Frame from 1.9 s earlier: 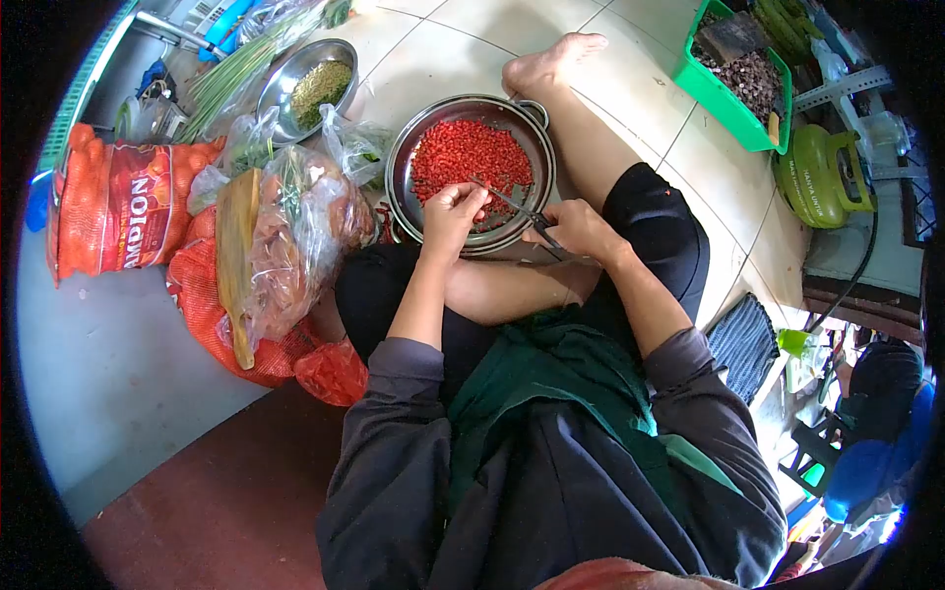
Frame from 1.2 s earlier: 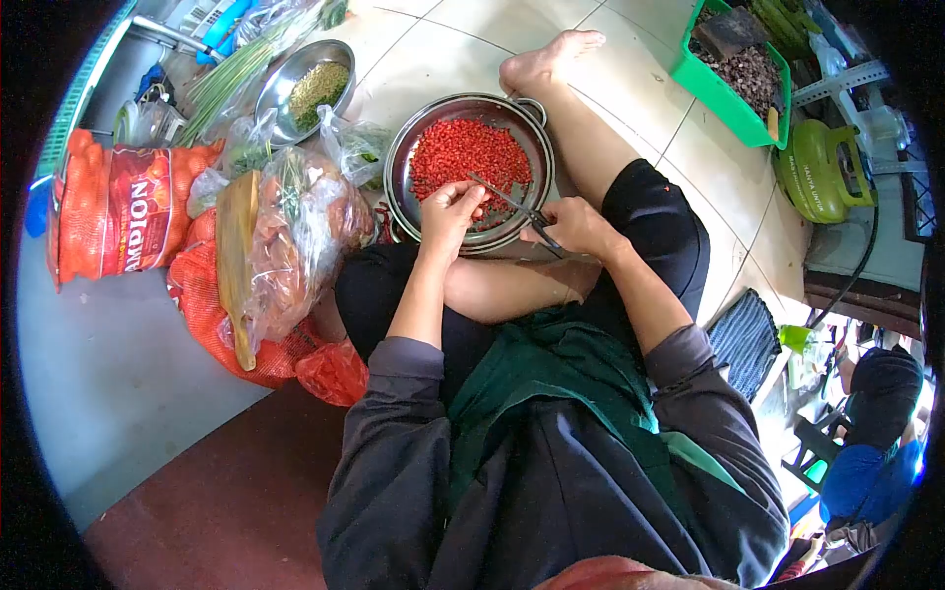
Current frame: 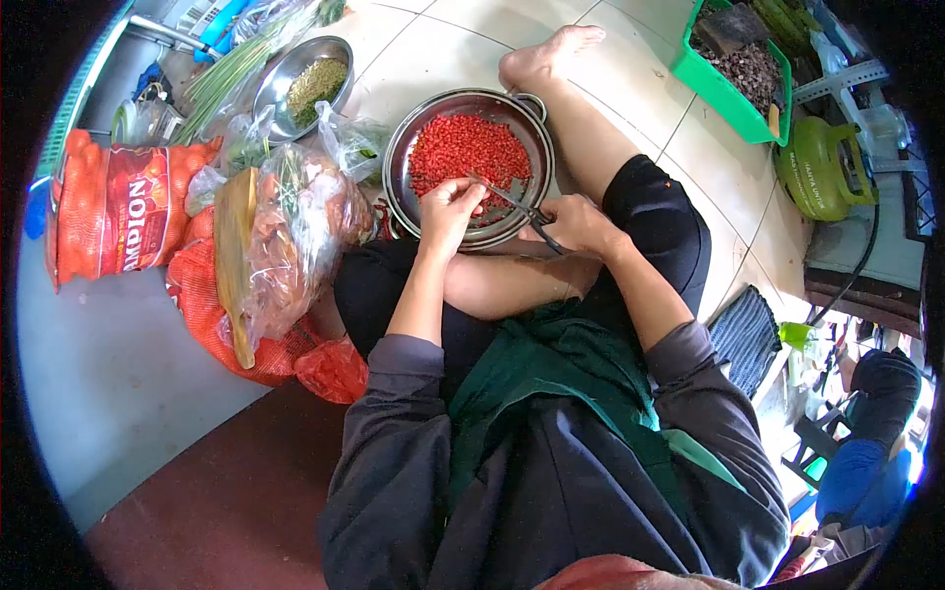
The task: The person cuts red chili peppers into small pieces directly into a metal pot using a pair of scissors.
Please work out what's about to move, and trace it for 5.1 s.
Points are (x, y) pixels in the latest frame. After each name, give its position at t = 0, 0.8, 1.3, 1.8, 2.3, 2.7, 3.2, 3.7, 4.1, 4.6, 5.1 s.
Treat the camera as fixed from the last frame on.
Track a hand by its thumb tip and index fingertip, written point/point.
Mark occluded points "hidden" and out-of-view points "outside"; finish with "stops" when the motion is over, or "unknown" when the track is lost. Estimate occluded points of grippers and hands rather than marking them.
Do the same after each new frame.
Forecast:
black-handled metal scissors: (529, 211) (534, 202) (532, 197) (529, 197) (528, 188) (549, 182) (548, 177) (538, 179) (551, 185) (542, 190) (543, 189)
small bunch of red chili peppers: hidden hidden hidden hidden (354, 193) (524, 196) (532, 198) (531, 206) (518, 200) (525, 214) (526, 214)
left hand: (481, 187)/(482, 186) (354, 173)/(354, 170) (377, 210)/(374, 214) (384, 214)/(379, 212) (364, 207)/(366, 211) (530, 217)/(515, 211) (540, 218)/(525, 209) (523, 204)/(505, 208) (482, 185)/(497, 189) (518, 206)/(520, 201) (524, 217)/(522, 215)
right hand: (525, 233)/(547, 224) (564, 225)/(572, 206) (558, 220)/(567, 200) (556, 221)/(562, 200) (532, 215)/(547, 200) (529, 207)/(536, 198) (534, 205)/(537, 196) (530, 213)/(535, 204) stops

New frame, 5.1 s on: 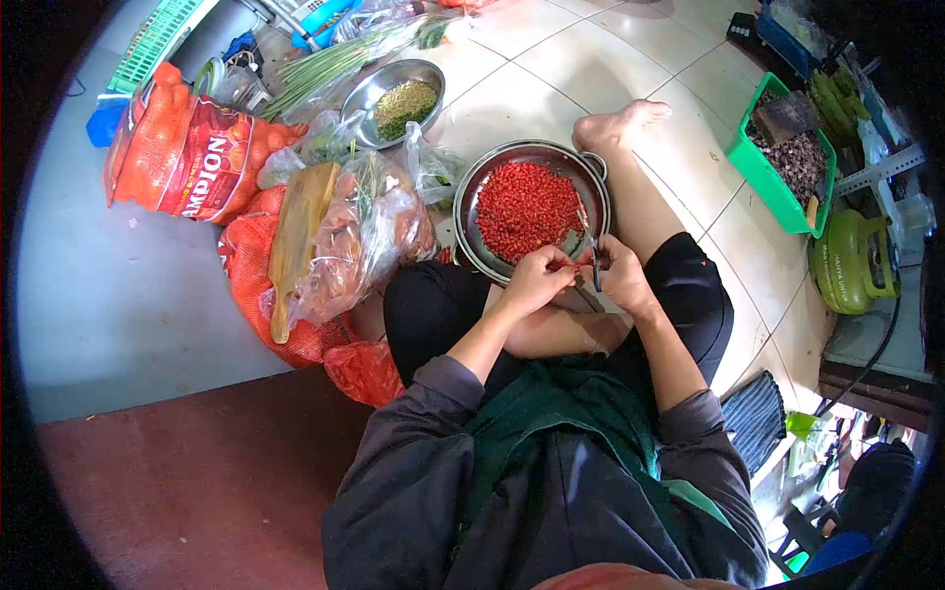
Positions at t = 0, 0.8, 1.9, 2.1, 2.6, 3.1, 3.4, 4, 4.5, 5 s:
black-handled metal scissors: (594, 248) (596, 242) (577, 248) (571, 254) (576, 257) stops
small bunch of red chili peppers: (574, 267) (574, 259) (514, 216) (525, 221) (536, 233) (536, 233) (536, 234) (535, 236) stops
left hand: (572, 270)/(571, 268) (573, 263)/(569, 262) (513, 213)/(515, 207) (524, 218)/(525, 213) (539, 233)/(538, 225) (537, 231)/(540, 224) (539, 234)/(541, 227) (538, 234)/(540, 227) (542, 238)/(542, 231) (543, 240)/(544, 235)
right hand: (581, 268)/(588, 258) (583, 260)/(593, 249) (576, 276)/(597, 267) (571, 281)/(595, 273) stops

